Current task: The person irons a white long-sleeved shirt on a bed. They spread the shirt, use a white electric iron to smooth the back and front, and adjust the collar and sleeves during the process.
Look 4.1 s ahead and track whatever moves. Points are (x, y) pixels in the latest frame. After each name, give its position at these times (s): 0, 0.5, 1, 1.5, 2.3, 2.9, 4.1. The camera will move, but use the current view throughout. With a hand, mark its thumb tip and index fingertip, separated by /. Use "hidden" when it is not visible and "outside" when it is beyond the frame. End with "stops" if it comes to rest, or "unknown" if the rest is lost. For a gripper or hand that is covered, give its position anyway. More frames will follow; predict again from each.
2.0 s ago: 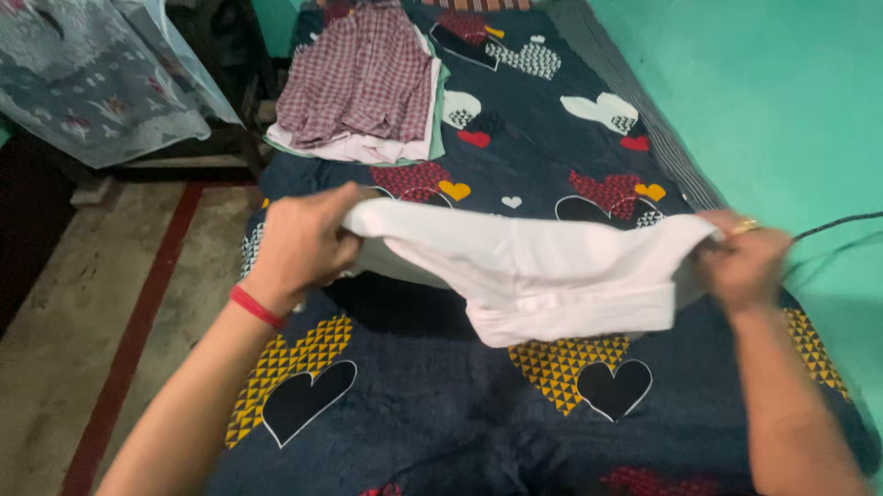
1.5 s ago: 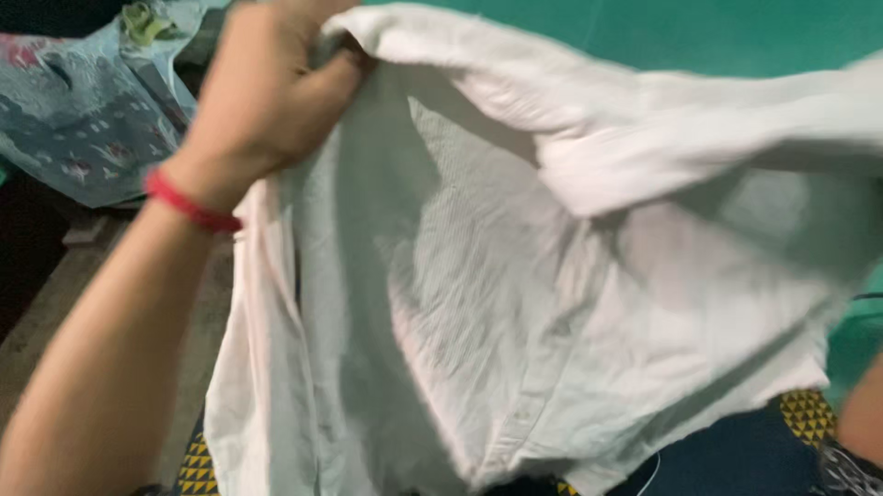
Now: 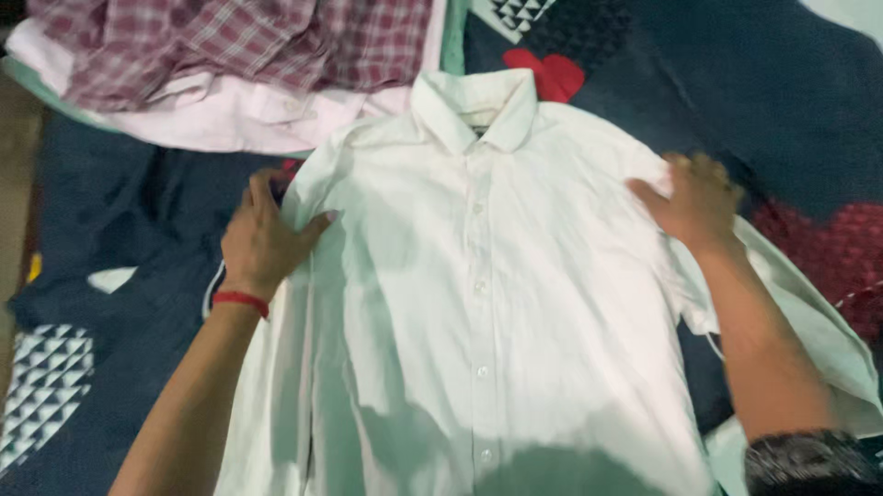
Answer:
white long-sleeved shirt: (483, 351) (486, 373) (490, 363) (508, 364) (509, 349) (498, 372) (498, 372)
left hand: (328, 217)/(276, 176) (283, 245)/(256, 194) outside/(317, 460) outside outside outside (697, 438)/(686, 383)
right hand: (635, 189)/(673, 168) (639, 210)/(651, 188) (588, 455)/(600, 414) outside outside (707, 492)/(728, 460) (625, 244)/(623, 217)

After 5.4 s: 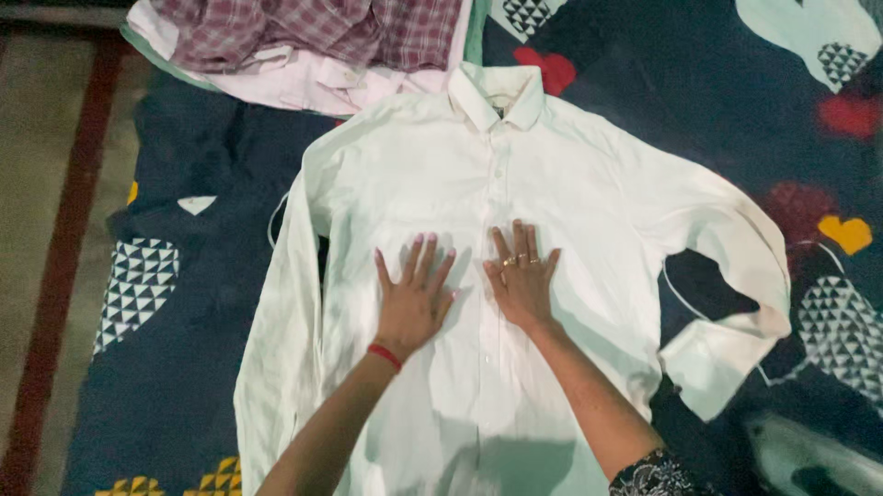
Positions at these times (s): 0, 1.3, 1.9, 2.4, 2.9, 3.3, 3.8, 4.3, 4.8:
white long-sleeved shirt: (490, 310) (490, 310) (538, 341) (544, 382) (524, 340) (505, 303) (495, 284) stops
white electric iron: (821, 462) (821, 462) (821, 462) (821, 462) (821, 462) (821, 462) (821, 462) outside (834, 306)
left hand: (454, 293)/(449, 252) outside outside outside outside outside outside outside/(641, 485) (605, 361)/(600, 318)
right hand: (493, 261)/(505, 230) outside outside outside outside outside outside outside (858, 284)/(854, 277)

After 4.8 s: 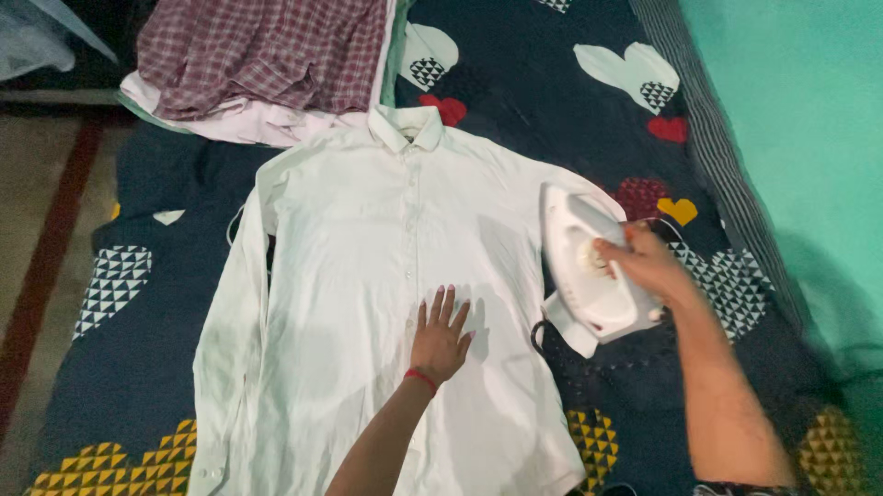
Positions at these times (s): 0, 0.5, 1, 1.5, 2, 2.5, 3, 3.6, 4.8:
white electric iron: (596, 265) (463, 235) (454, 193) (463, 152) (464, 147) (463, 154) (449, 156) (440, 174) (477, 212)
left hand: (470, 333)/(465, 301) (431, 265)/(429, 244) (440, 171)/(447, 154) (456, 126)/(454, 123) (453, 126)/(450, 124) (440, 142)/(442, 127) (431, 135)/(443, 122) (422, 138)/(443, 122) (431, 189)/(428, 168)
right hand: (599, 245)/(605, 245) (459, 221)/(477, 224) (457, 188)/(478, 189) (465, 153)/(485, 158) (474, 136)/(500, 141) (472, 143)/(497, 144) (454, 150)/(476, 146) (453, 193)/(475, 193) (492, 225)/(518, 230)

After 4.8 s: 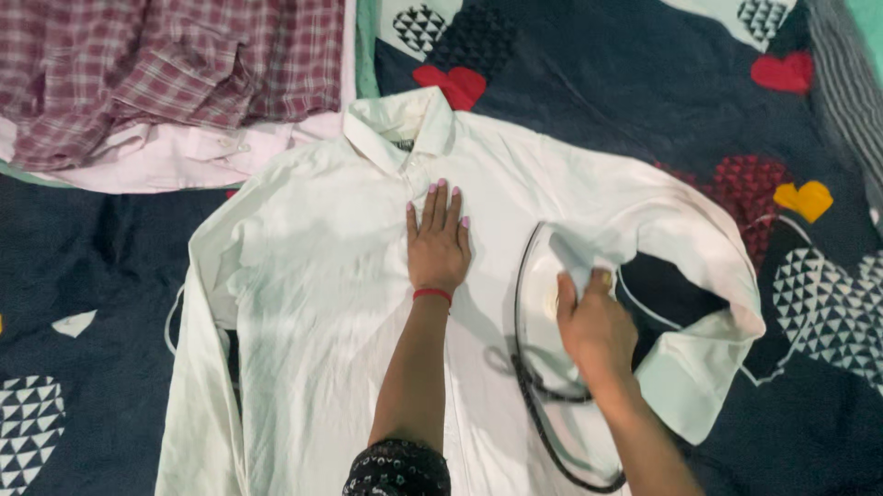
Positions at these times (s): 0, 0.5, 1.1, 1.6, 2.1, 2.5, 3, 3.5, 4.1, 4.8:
white electric iron: (559, 306) (578, 317) (519, 302) (480, 290) (470, 286) (472, 289) (473, 252) (483, 282) (486, 354) (491, 366)
left hand: (462, 223)/(455, 191) (455, 223)/(451, 191) (410, 273)/(411, 242) (406, 274)/(396, 239) (420, 281)/(396, 237) (419, 282)/(397, 237) (419, 283)/(397, 240) (416, 284)/(399, 242) (404, 275)/(400, 238) (401, 282)/(402, 240)
right hand: (562, 280)/(596, 276) (588, 286)/(621, 286) (513, 283)/(536, 263) (469, 269)/(486, 242) (458, 260)/(478, 233) (462, 263)/(483, 236) (461, 222)/(480, 202) (469, 256)/(489, 228) (475, 338)/(493, 312) (476, 348)/(496, 318)

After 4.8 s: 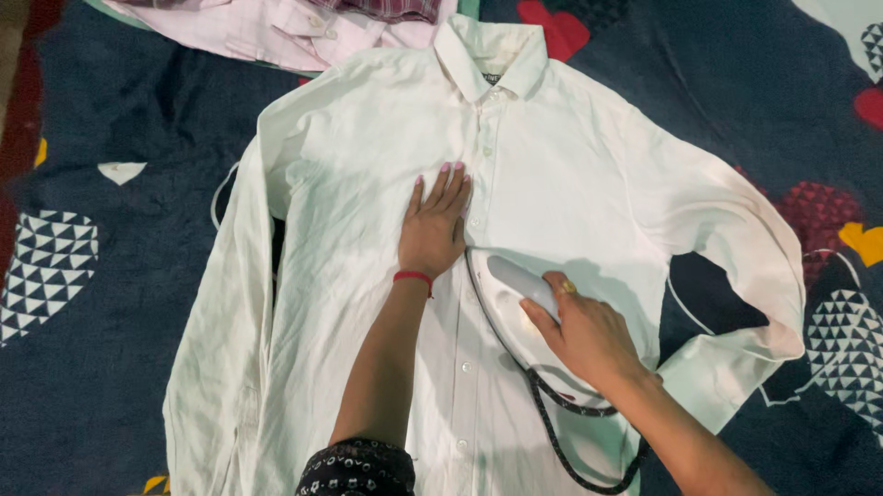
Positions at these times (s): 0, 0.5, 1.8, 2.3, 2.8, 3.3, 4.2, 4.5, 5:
white electric iron: (534, 324) (532, 370) (534, 428) (535, 488) outside outside outside outside outside
left hand: (453, 221)/(466, 178) (468, 276)/(459, 231) (461, 284)/(456, 244) (453, 407)/(435, 338) (443, 424)/(434, 343) outside/(436, 478) outside outside outside
right hand: (526, 302)/(549, 279) (524, 355)/(545, 335) (520, 407)/(542, 377) (528, 475)/(548, 434) (520, 486)/(540, 444) outside/(558, 466) outside outside outside

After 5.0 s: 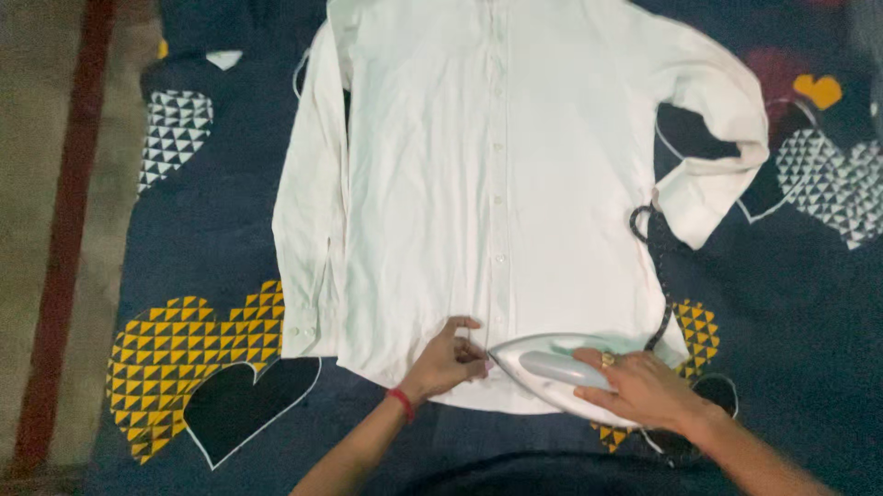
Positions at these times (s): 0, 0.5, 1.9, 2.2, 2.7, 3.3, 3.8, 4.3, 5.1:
white electric iron: (575, 376) (512, 196) (456, 21) outside outside (424, 16) (408, 23) (403, 38) (393, 59)
left hand: (486, 363)/(474, 327) (421, 194)/(397, 160) outside outside outside outside outside outside outside
right hand: (576, 385)/(571, 347) (506, 172)/(539, 146) outside outside outside outside outside (392, 5)/(420, 0) (377, 22)/(404, 22)

